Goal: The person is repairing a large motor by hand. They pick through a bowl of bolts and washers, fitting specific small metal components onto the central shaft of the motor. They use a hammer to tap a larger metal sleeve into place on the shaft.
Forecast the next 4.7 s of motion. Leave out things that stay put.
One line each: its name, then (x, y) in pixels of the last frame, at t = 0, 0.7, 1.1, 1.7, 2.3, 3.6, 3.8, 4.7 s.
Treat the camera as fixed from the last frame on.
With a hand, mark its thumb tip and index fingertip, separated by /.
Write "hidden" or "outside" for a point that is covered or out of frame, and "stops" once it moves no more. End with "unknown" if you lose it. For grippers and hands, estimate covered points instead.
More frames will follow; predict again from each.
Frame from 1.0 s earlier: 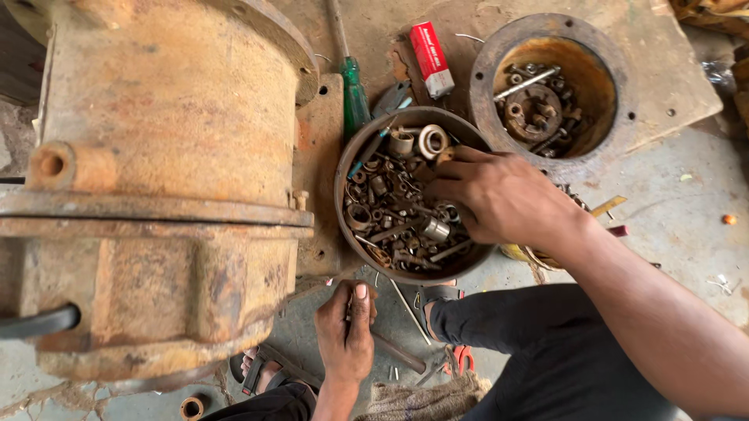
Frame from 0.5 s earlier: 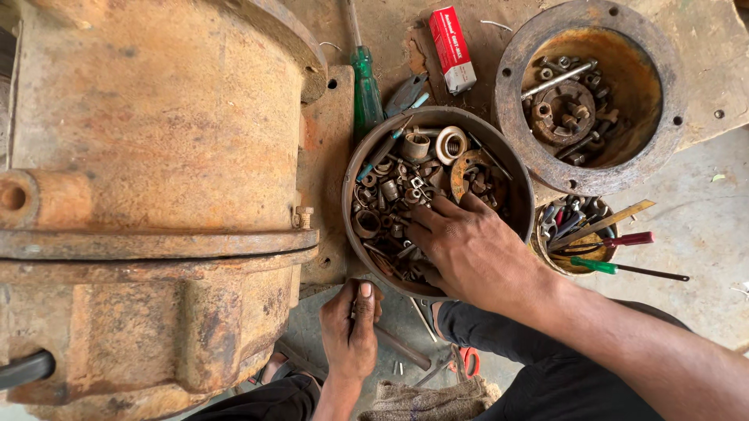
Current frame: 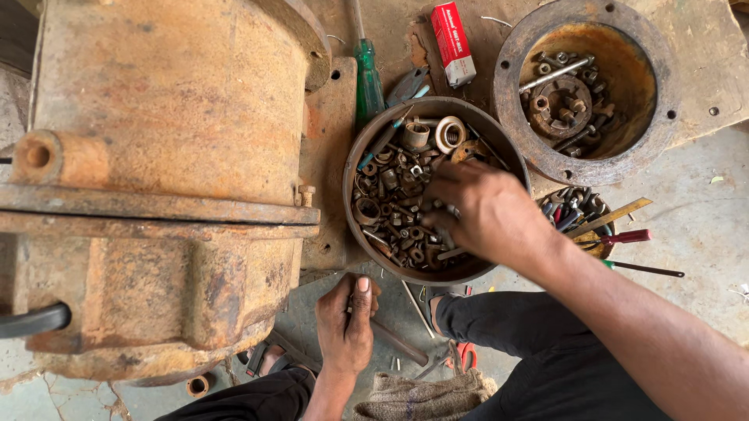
shiny steel cylindrical socket: hidden (440, 199) (401, 157) stops
large rusty flat ring plate: (470, 157) (470, 157) (470, 157) (470, 157) (470, 157) (471, 171) (443, 208) (416, 46)
small rusty round metal part: (356, 302) (363, 302) (359, 302) (345, 316) (323, 319) (311, 327) (310, 323) (323, 335)
left hand: (362, 282)/(375, 302) (358, 281)/(373, 303) (352, 282)/(368, 303) (333, 302)/(356, 314) (307, 307)/(330, 327) (293, 313)/(323, 319) (291, 308)/(321, 317) (306, 319)/(329, 332)
right hand: (430, 215)/(430, 200) (459, 232)/(428, 225) (477, 223)/(458, 225) (455, 181)/(444, 173) (477, 205)/(449, 193) (472, 163)/(485, 167) (462, 219)/(458, 211) (449, 216)/(460, 185)

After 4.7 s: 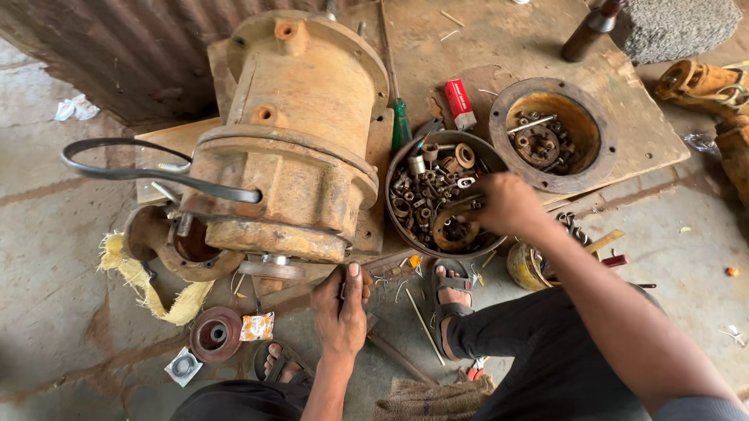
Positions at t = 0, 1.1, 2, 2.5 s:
round stepped metal washer: (465, 156) (465, 156) (474, 151) (480, 212)
left hand: (352, 266)/(365, 288) (369, 254)/(378, 276) (359, 260)/(371, 285) (358, 257)/(371, 281)
right hand: (458, 218)/(465, 196) (499, 169)/(508, 162) (497, 148)/(506, 149) (487, 211)/(481, 202)

